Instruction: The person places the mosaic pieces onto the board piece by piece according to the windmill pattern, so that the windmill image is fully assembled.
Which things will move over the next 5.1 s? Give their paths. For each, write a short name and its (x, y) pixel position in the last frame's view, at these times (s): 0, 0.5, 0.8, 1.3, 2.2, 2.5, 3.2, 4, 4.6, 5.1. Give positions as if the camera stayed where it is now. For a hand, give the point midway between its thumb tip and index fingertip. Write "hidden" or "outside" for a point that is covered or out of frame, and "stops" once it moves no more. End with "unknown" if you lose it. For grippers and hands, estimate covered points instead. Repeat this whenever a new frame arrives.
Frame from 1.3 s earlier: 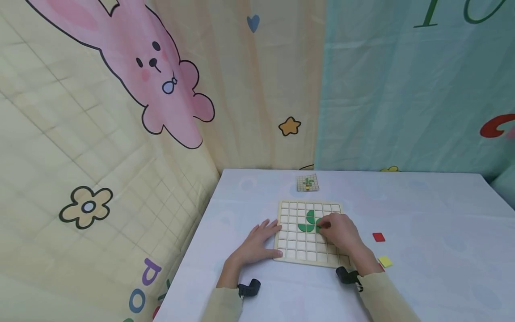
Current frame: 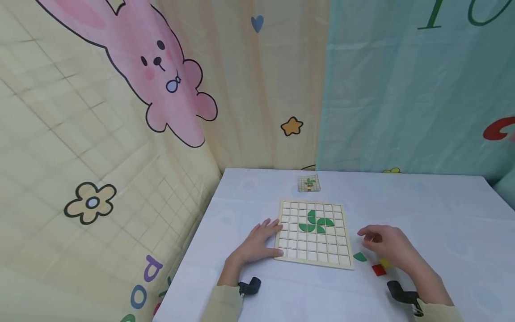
green quarter-circle mosaic piece: (360, 257) (360, 257) (359, 256) (359, 256) (359, 254) (357, 255) (359, 252) (348, 242) (341, 238) (332, 236)
right hand: (360, 242) (357, 253) (358, 258) (359, 259) (360, 257) (359, 257) (359, 252) (346, 241) (338, 235) (331, 234)

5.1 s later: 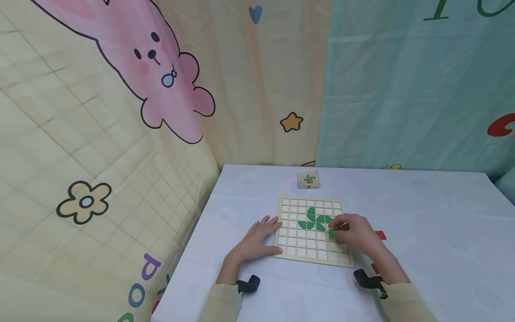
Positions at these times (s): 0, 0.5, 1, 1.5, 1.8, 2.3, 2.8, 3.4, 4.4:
green quarter-circle mosaic piece: (332, 234) (323, 235) stops
right hand: (330, 232) (322, 233) (319, 234) (317, 235) (317, 235) (320, 233) (329, 226) (355, 226) (379, 235)

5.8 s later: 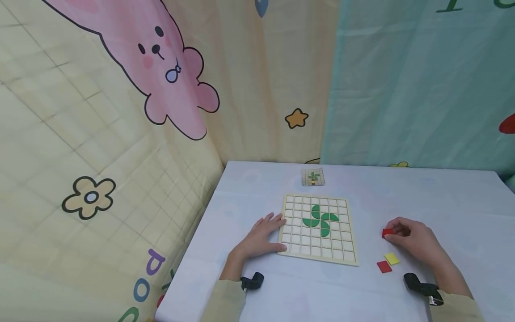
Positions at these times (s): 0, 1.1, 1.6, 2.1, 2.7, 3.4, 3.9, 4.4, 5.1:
red square mosaic piece: (387, 233) (384, 229) (380, 224) (376, 219) (357, 217) (335, 221) (324, 224) (317, 228) (315, 232)
right hand: (386, 236) (384, 230) (380, 224) (374, 220) (357, 217) (334, 221) (323, 225) (316, 229) (314, 233)

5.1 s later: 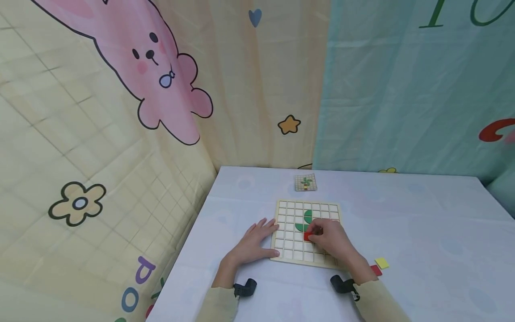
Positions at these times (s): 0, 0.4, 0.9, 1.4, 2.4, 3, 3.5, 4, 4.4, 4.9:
right hand: (306, 238) (305, 239) (308, 237) (315, 234) (354, 237) (370, 243) (376, 255) (379, 263) (379, 264) (380, 258)

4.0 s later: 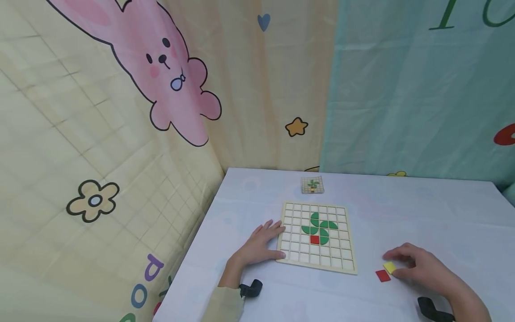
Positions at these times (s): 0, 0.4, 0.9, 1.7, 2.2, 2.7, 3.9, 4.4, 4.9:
yellow square mosaic piece: (389, 267) (389, 265) (390, 260) (383, 253) (372, 249) (357, 242) (335, 238) (328, 239) (320, 242)
right hand: (387, 267) (387, 268) (388, 262) (380, 254) (369, 249) (355, 244) (333, 238) (325, 240) (318, 242)

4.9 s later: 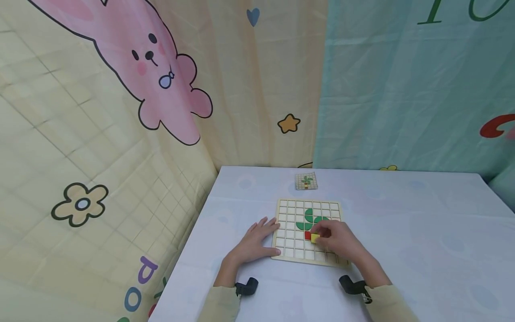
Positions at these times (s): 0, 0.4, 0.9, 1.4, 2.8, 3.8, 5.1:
right hand: (312, 238) (308, 243) (308, 245) (308, 244) (341, 241) (365, 259) (375, 262)

